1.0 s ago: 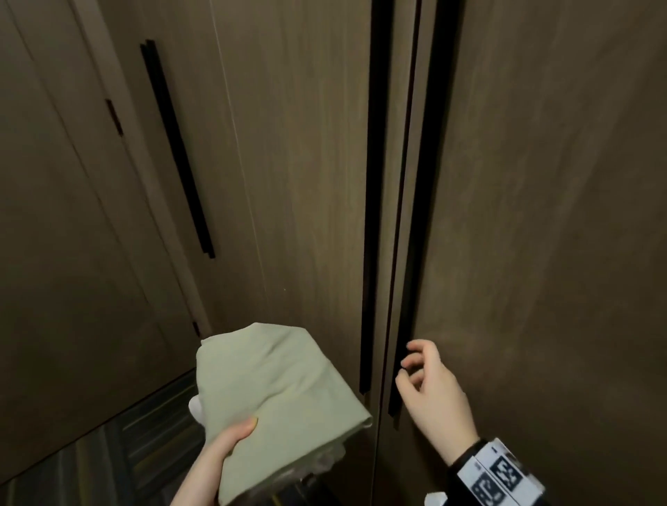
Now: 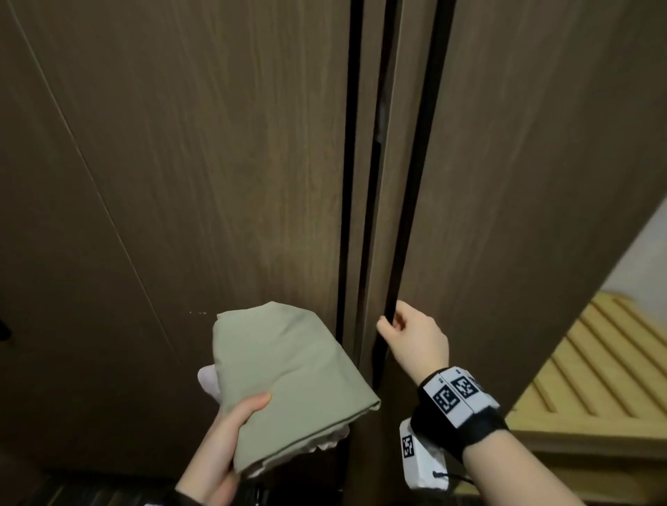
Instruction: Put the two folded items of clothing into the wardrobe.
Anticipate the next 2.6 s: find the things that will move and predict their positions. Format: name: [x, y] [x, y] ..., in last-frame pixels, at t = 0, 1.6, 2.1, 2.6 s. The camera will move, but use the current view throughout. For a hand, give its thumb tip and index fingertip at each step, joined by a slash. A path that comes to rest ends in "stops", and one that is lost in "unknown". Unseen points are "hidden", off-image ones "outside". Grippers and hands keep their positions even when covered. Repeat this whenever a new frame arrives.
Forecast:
folded pink garment: [208, 381] hidden [257, 503] outside
folded green garment: [288, 382] hidden outside [171, 500]
brown wooden wardrobe door: [505, 219] outside [524, 452] [524, 452]
right hand: [380, 316]/[390, 329] outside outside [365, 448]/[354, 438]

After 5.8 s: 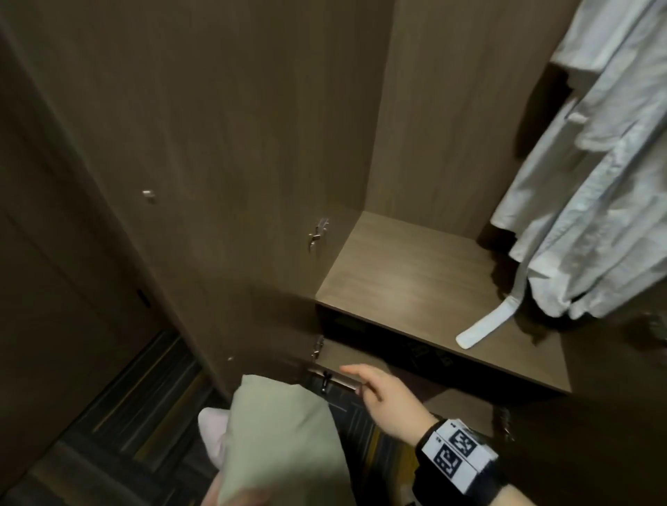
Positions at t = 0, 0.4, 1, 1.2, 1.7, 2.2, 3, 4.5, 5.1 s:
folded pink garment: hidden [334, 351] [405, 253] [420, 251] [455, 240] [408, 251] [388, 259] [379, 274] [379, 277]
folded green garment: hidden [390, 386] [438, 298] [449, 296] [442, 281] [398, 279] [380, 281] [463, 268] [463, 268]

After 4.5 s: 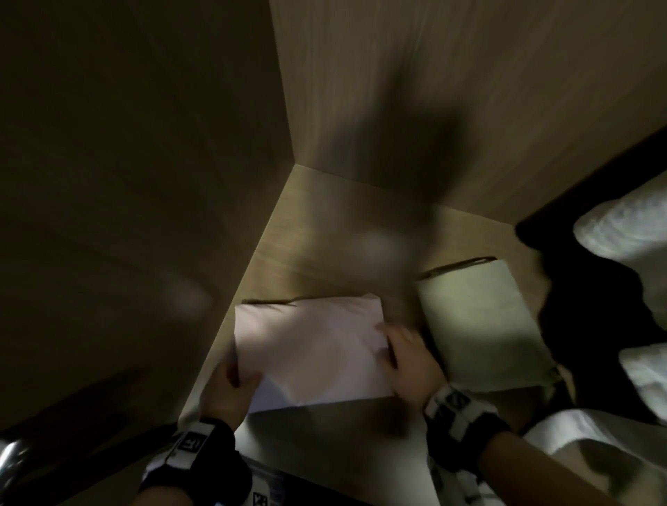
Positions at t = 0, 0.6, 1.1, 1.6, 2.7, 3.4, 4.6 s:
folded pink garment: [311, 352] [313, 355] [314, 360] [323, 283] [332, 212] stops
folded green garment: [485, 327] [485, 327] [485, 327] [485, 327] [485, 327] [485, 327] [470, 334]
left hand: [260, 374]/[248, 374] [265, 373]/[262, 366] [273, 373]/[253, 384] [298, 305]/[287, 294] [330, 244]/[329, 213] [303, 239]/[282, 219] [471, 315]/[450, 305]
right hand: [378, 349]/[375, 324] [344, 320]/[361, 309] [354, 365]/[388, 320] [367, 285]/[400, 259] [346, 260]/[347, 228] [372, 246]/[379, 223] [493, 348]/[497, 337]

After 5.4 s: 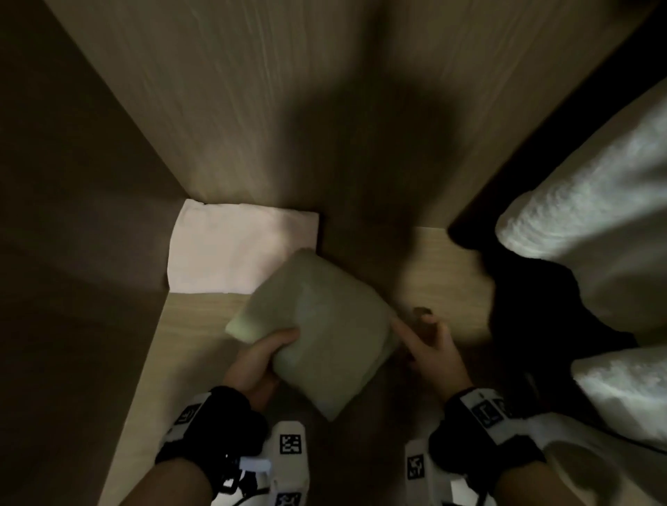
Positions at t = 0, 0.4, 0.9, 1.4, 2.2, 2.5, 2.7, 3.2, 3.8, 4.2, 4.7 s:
folded green garment: [318, 329] [335, 365] [335, 366] [341, 373] [340, 381] [339, 383] [339, 382] [341, 383] [340, 376] stops
left hand: [301, 335]/[301, 324] [323, 418]/[327, 421] [310, 344]/[300, 320] [319, 362]/[292, 351] [310, 369]/[300, 351] [309, 372]/[298, 352] [309, 372]/[299, 351] [311, 376]/[299, 344] [317, 378]/[300, 345] [316, 376]/[301, 342] [309, 377]/[306, 355]
right hand: [391, 321]/[410, 318] [380, 352]/[408, 339] [383, 342]/[385, 324] [391, 329]/[400, 343] [394, 349]/[382, 327] [394, 343]/[390, 343] [392, 345]/[393, 349] [390, 351]/[376, 332] [390, 327]/[400, 331] [371, 342]/[371, 344] [370, 337]/[388, 334]

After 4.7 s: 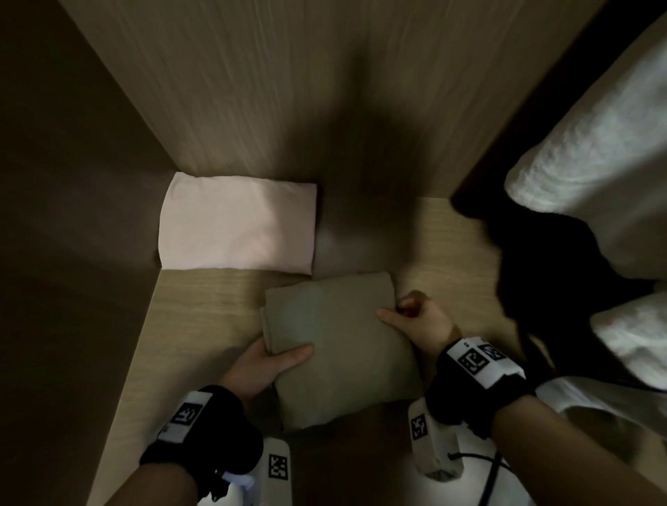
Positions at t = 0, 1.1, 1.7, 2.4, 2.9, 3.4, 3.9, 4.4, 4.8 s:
folded green garment: [341, 347] [234, 210] [217, 205] [230, 211] [232, 216] [230, 217] [219, 217] stops
left hand: [312, 349]/[307, 329] [182, 184]/[161, 165] [225, 222]/[215, 187] [233, 194]/[210, 176] [245, 204]/[215, 174] [246, 203]/[210, 174] [184, 278]/[187, 261] [185, 441]/[207, 443] unknown
right hand: [374, 309]/[393, 306] [272, 232]/[283, 208] [252, 224]/[275, 198] [252, 228]/[265, 180] [251, 223]/[270, 180] [262, 275]/[275, 208] [315, 302]/[308, 294] [356, 420]/[334, 419] unknown

